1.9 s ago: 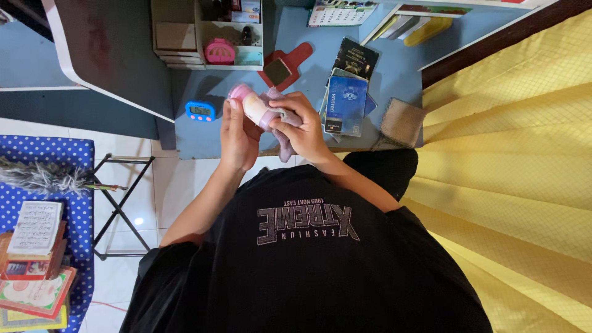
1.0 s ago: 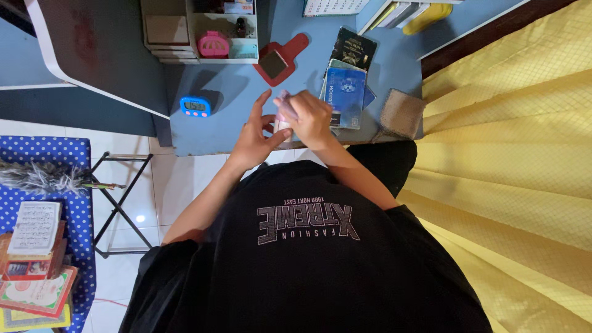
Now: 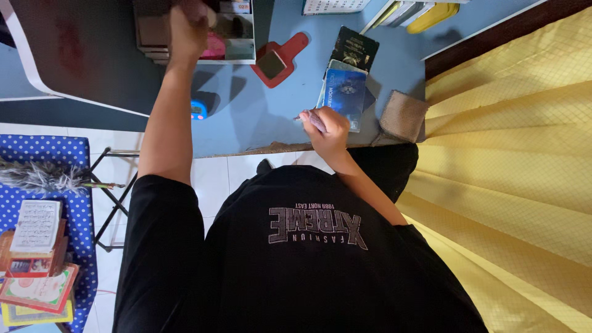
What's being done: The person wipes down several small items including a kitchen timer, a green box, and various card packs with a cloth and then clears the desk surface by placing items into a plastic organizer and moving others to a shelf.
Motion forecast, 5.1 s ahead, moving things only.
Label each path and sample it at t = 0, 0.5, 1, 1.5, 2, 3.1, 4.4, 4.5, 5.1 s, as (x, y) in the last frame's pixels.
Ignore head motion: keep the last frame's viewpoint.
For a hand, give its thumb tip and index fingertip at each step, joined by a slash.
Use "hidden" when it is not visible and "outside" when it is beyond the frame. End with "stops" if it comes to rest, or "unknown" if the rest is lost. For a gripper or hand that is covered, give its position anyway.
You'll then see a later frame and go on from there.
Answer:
small pink and cream bottle: (193, 10) (199, 17) (205, 23) (210, 29) stops
light purple cloth: (315, 120) (301, 127) (299, 132) (346, 110) (392, 109) (371, 109) (386, 84) (388, 88) (337, 82)
red hand mirror: (278, 60) (278, 60) (278, 60) (278, 60) (278, 60) (313, 80) (350, 116) (345, 104) (341, 76)
stack of blue and black card packs: (346, 87) (346, 87) (346, 87) (346, 87) (356, 97) (373, 90) stops
left hand: (204, 17)/(197, 2) (195, 24)/(194, 7) (202, 36)/(196, 13) (297, 85)/(302, 76) (337, 118)/(321, 91) (310, 104)/(295, 70) (325, 124)/(332, 113) (321, 118)/(327, 108) (322, 123)/(327, 91)
right hand: (302, 113)/(310, 117) (287, 125)/(294, 122) (284, 130)/(293, 125) (334, 100)/(338, 104) (385, 104)/(389, 100) (363, 104)/(368, 104) (391, 82)/(394, 65) (395, 86)/(409, 63) (331, 88)/(352, 58)

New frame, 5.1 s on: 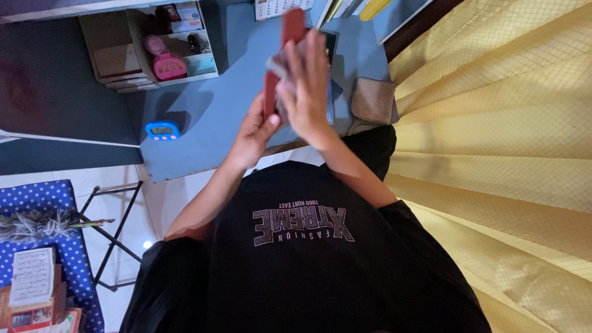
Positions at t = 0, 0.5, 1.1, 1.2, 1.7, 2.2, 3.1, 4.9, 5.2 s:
light purple cloth: (282, 74) (292, 96) (293, 120) (298, 118) (291, 124) (289, 128) (282, 139) (337, 109) (341, 109)
red hand mirror: (280, 67) (267, 76) (230, 77) (186, 60) hidden hidden hidden hidden hidden
left hand: (278, 117)/(277, 84) (254, 109)/(253, 79) (218, 93)/(212, 84) (177, 79)/(173, 73) (115, 41)/(112, 17) (132, 13)/(135, 14) (143, 10)/(143, 11) unknown
right hand: (280, 81)/(290, 48) (285, 85)/(296, 53) (285, 96)/(283, 89) (290, 96)/(288, 90) (282, 104)/(281, 97) (279, 116)/(279, 108) (275, 131)/(279, 125) (334, 91)/(339, 86) (336, 95)/(344, 92)

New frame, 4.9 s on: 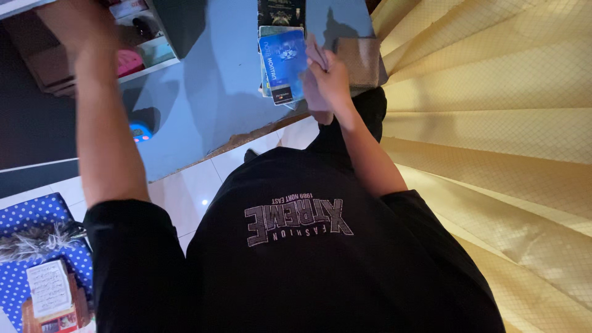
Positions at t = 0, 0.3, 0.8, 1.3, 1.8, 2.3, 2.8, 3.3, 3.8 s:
light purple cloth: (315, 80) (322, 78) (324, 80) (319, 85) (322, 47) (313, 70) (344, 53) (331, 31) (318, 8)
stack of blue and black card packs: (282, 56) (282, 56) (294, 56) (293, 61) (291, 50) (278, 52) (236, 55) (198, 67) (200, 71)
folded beige cloth: (359, 61) (359, 61) (359, 61) (359, 61) (359, 61) (359, 61) (366, 53) (352, 25) outside
right hand: (309, 61)/(314, 54) (314, 63)/(324, 58) (310, 72)/(337, 46) (308, 71)/(311, 64) (313, 52)/(317, 47) (295, 58)/(307, 39) (337, 47)/(353, 28) (239, 114)/(234, 90) (306, 16)/outside

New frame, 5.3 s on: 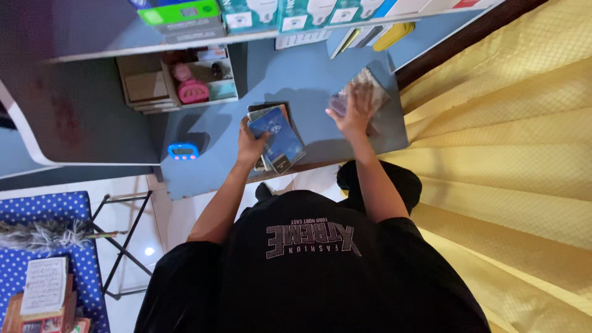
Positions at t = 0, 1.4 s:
light purple cloth: (342, 105) (358, 98)
stack of blue and black card packs: (276, 138) (279, 119)
folded beige cloth: (367, 91) (370, 77)
left hand: (268, 135)/(247, 119) (279, 161)/(263, 146)
right hand: (328, 111)/(349, 86) (292, 135)/(297, 109)

